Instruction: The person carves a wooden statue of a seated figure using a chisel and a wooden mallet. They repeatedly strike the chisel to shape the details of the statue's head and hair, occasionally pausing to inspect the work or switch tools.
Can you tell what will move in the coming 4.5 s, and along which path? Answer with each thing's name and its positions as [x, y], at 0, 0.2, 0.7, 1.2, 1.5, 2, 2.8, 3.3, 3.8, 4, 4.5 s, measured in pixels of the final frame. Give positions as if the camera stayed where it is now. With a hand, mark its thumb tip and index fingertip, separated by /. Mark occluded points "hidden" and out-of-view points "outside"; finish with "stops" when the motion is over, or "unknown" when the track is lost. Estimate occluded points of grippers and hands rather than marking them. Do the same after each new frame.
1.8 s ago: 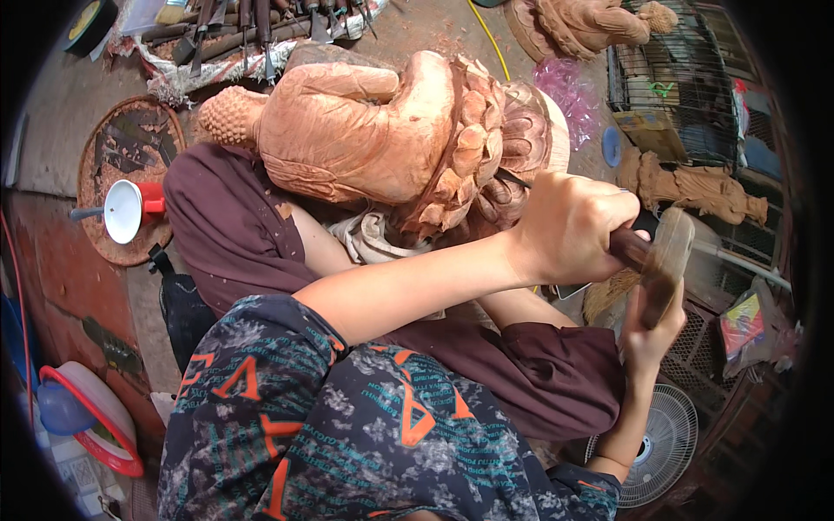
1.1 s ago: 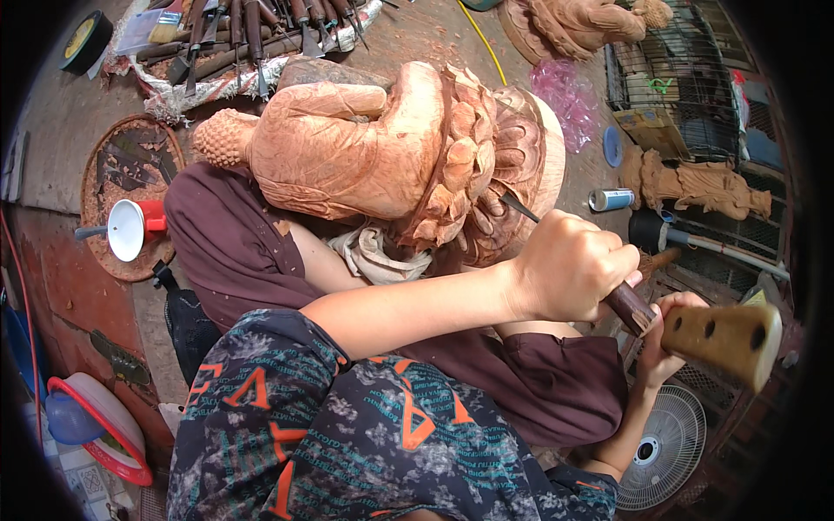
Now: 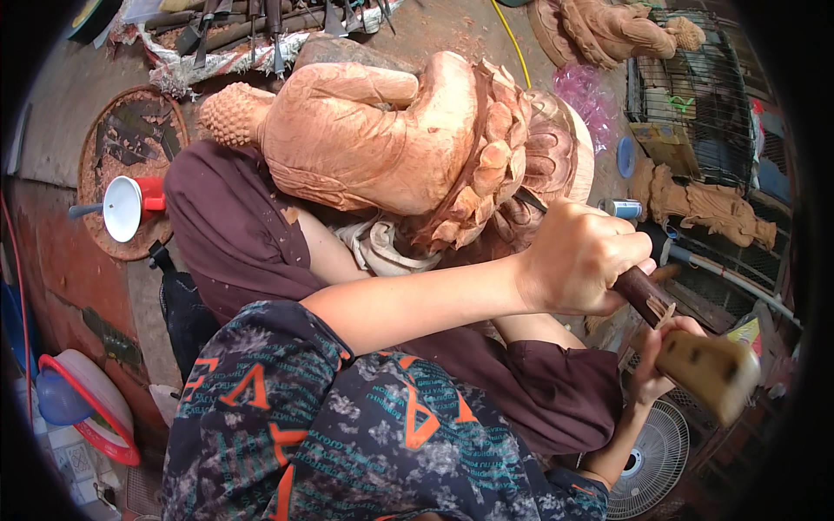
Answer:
flat wooden mallet with holes: [691, 365] [692, 374] [697, 340] [700, 332] [639, 285] [666, 293] [693, 346] [709, 312] [725, 310] [733, 311] [738, 275]
narrow chisel with dark wooden handle: [602, 263] [604, 273] [607, 282] [607, 217] [486, 181] [577, 326] [637, 214] [628, 224] [652, 211] [655, 188] [648, 181]
left hand: [644, 274]/[615, 268] [650, 288]/[622, 280] [659, 303]/[632, 292] [625, 234]/[618, 222] [576, 193]/[563, 189] [592, 377]/[629, 353] [678, 249]/[693, 215] [672, 258]/[683, 228] [713, 257]/[722, 205] [715, 212]/[721, 161] [710, 196]/[709, 147]
right hand: [660, 327]/[670, 322] [659, 328]/[683, 320] [652, 323]/[676, 309] [654, 315]/[681, 300] [618, 308]/[638, 283] [624, 313]/[643, 292] [690, 326]/[725, 301] [669, 310]/[698, 293] [710, 293]/[747, 263] [726, 289]/[761, 259] [700, 291]/[724, 273]

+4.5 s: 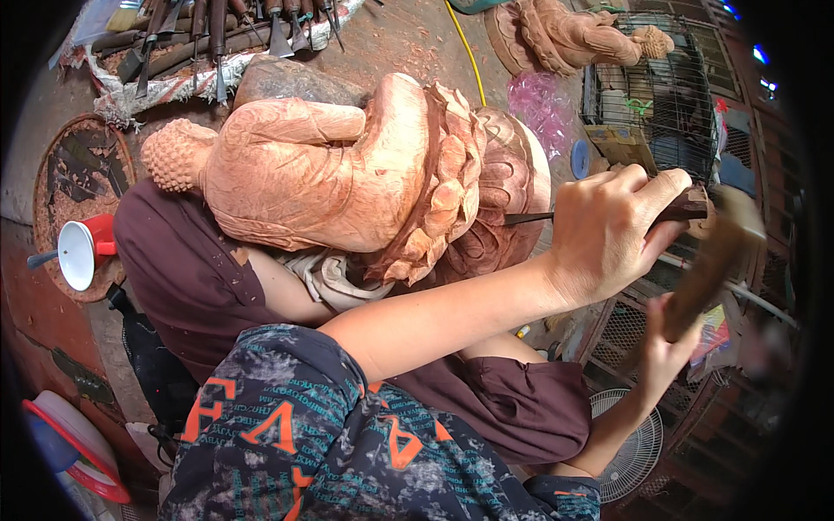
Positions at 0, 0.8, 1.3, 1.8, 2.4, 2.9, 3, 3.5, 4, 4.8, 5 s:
flat wooden mallet with holes: [700, 287] [697, 320] [692, 309] [680, 299] [687, 333] [680, 337] [686, 328] [676, 308] [676, 307] [696, 307] [701, 290]
narrow chisel with dark wooden handle: [610, 211] [614, 222] [603, 234] [598, 243] [597, 243] [593, 246] [594, 243] [594, 242] [587, 248] [612, 199] [605, 202]
left hand: [674, 225]/[677, 178] [676, 243]/[682, 195] [667, 263]/[675, 218] [650, 277]/[662, 238] [658, 281]/[668, 239] [657, 283]/[663, 238] [658, 281]/[663, 236] [654, 276]/[658, 234] [645, 282]/[653, 243] [676, 206]/[675, 162] [669, 206]/[668, 163]
right hand: [661, 302]/[685, 284] [661, 310]/[702, 284] [649, 316]/[682, 294] [642, 316]/[679, 289] [652, 316]/[698, 292] [654, 319]/[700, 292] [650, 317]/[698, 292] [639, 320]/[668, 301] [635, 321]/[670, 297] [676, 294]/[714, 262] [660, 291]/[687, 267]

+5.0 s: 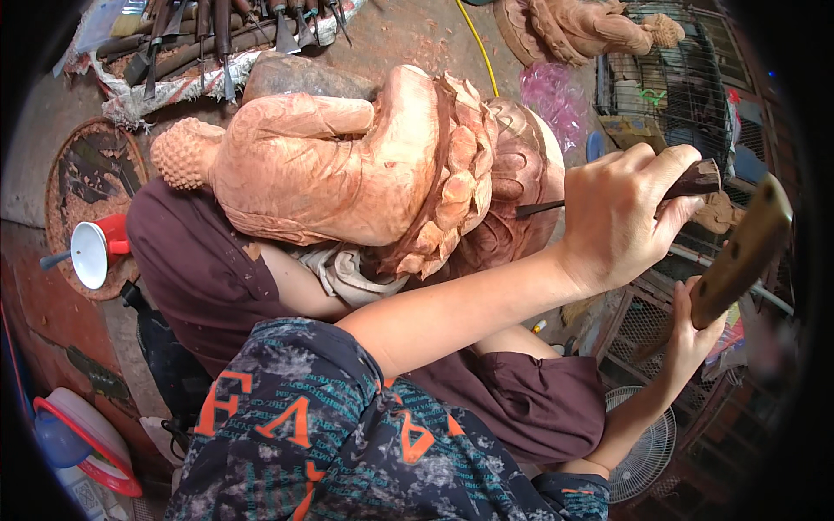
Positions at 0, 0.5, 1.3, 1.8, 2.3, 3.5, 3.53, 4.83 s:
flat wooden mallet with holes: [717, 287] [702, 318] [704, 313] [704, 315] [700, 307] [681, 340] [682, 343] [534, 283]
narrow chisel with dark wooden handle: [620, 193] [626, 207] [622, 212] [605, 217] [615, 228] [621, 249] [622, 247] [234, 99]
left hand: [686, 198]/[684, 152] [695, 224]/[700, 176] [685, 235]/[693, 185] [665, 258]/[681, 208] [678, 262]/[693, 211] [674, 293]/[702, 245] [672, 288]/[698, 241] [239, 10]/outside
right hand: [676, 287]/[703, 263] [691, 296]/[733, 269] [673, 301]/[704, 282] [669, 309]/[708, 286] [664, 311]/[698, 292] [667, 317]/[697, 297] [671, 319]/[705, 297] [508, 320]/[522, 270]

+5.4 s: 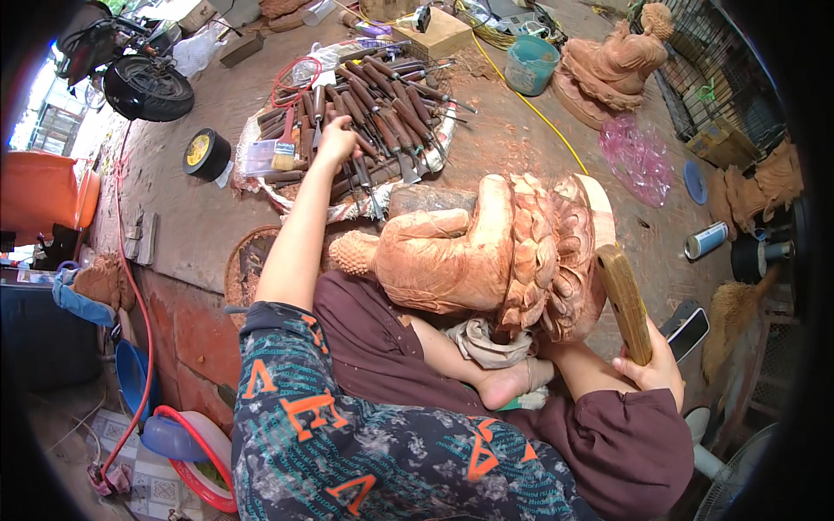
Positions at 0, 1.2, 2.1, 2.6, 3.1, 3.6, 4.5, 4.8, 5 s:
flat wooden mallet with holes: [631, 319] [629, 327] [625, 330] [631, 313] [651, 343] [641, 380] [637, 376] [582, 447] [597, 447]
chisel with brown wooden handle: hidden hidden [369, 130] [397, 140] [503, 338] [469, 357] hidden hidden hidden
left hand: [356, 137]/[348, 116] [369, 130]/[367, 129] [386, 116]/[363, 115] [405, 124]/[406, 116] [526, 342]/[524, 317] [520, 339]/[507, 315] [515, 323]/[512, 295] [493, 337]/[492, 321] [510, 307]/[503, 298]
right hand: [616, 365]/[625, 323] [615, 371]/[624, 325] [611, 371]/[620, 327] [617, 358]/[634, 311] [665, 368]/[693, 319] [657, 389]/[680, 355] [651, 386]/[676, 345] [604, 410]/[616, 403] [613, 416]/[616, 402]

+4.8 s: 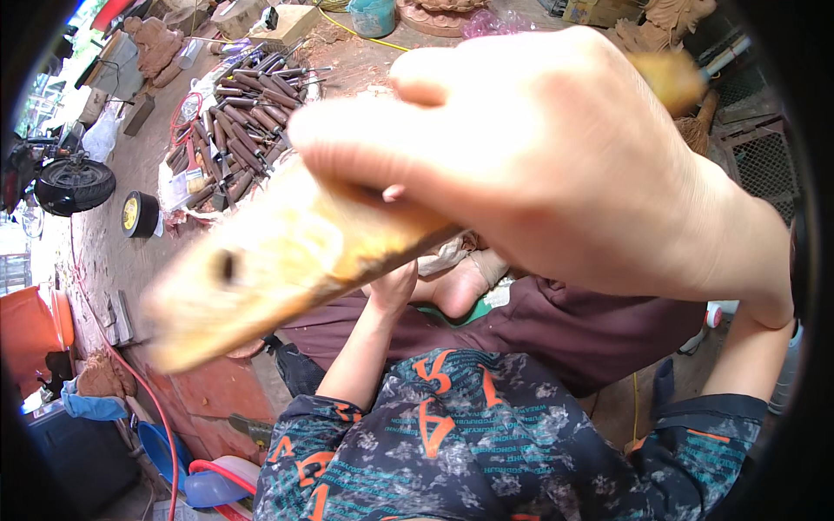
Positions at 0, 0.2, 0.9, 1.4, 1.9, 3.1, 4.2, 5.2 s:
flat wooden mallet with holes: [404, 208] [430, 204] [517, 168] [489, 156] [467, 274] [539, 345] [591, 250] [587, 249]
chisel with brown wooden handle: hidden hidden hidden [396, 268] hidden [453, 252] [291, 124] hidden
left hand: [410, 234]/[397, 218] [418, 203]/[409, 198] [436, 212]/[433, 204] [441, 226]/[429, 212] [463, 234]/[457, 219] [478, 233]/[468, 218] [289, 114]/[277, 107] [298, 113]/[294, 118]
right hand: [426, 170]/[323, 101] [435, 165]/[356, 115] [448, 204]/[411, 168] [555, 141]/[483, 93] [486, 238]/[418, 157] [574, 282]/[530, 276] [600, 281]/[549, 251] [595, 273]/[555, 246]

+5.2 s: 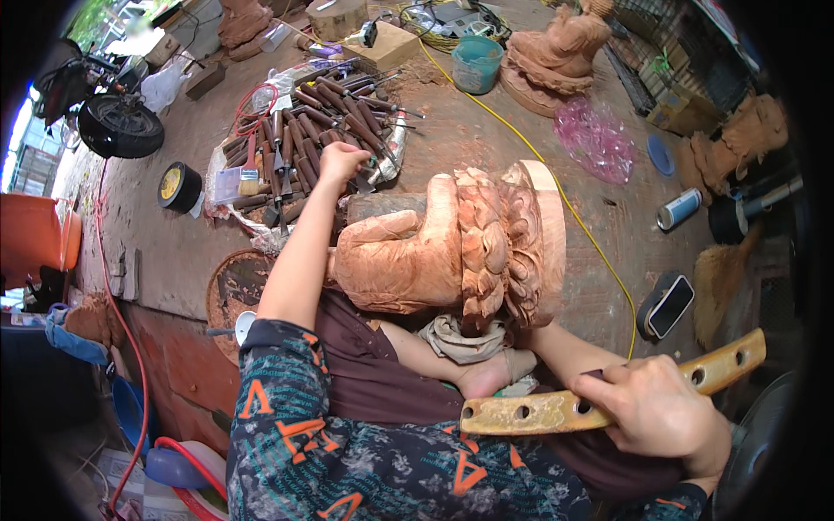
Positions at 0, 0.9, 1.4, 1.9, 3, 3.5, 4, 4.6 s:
flat wooden mallet with holes: [612, 399] [622, 407] [623, 406] [603, 450] [598, 440] [580, 454] [569, 460] [659, 349]
wide gouge with brown wooden handle: [349, 167] [480, 341] [487, 344] [493, 350] [491, 350] [470, 325] [487, 344] hidden
left hand: [371, 150]/[365, 153] [507, 344]/[489, 333] [514, 348]/[505, 341] [518, 348]/[514, 348] [521, 345]/[518, 338] [508, 332]/[488, 313] [524, 342]/[511, 330] [519, 345]/[524, 315]
right hand: [611, 418]/[589, 389] [609, 424]/[585, 395] [609, 426]/[582, 397] [588, 434]/[570, 437] [596, 429]/[582, 428] [593, 435]/[582, 429] [571, 448]/[546, 437] [594, 383]/[568, 357]

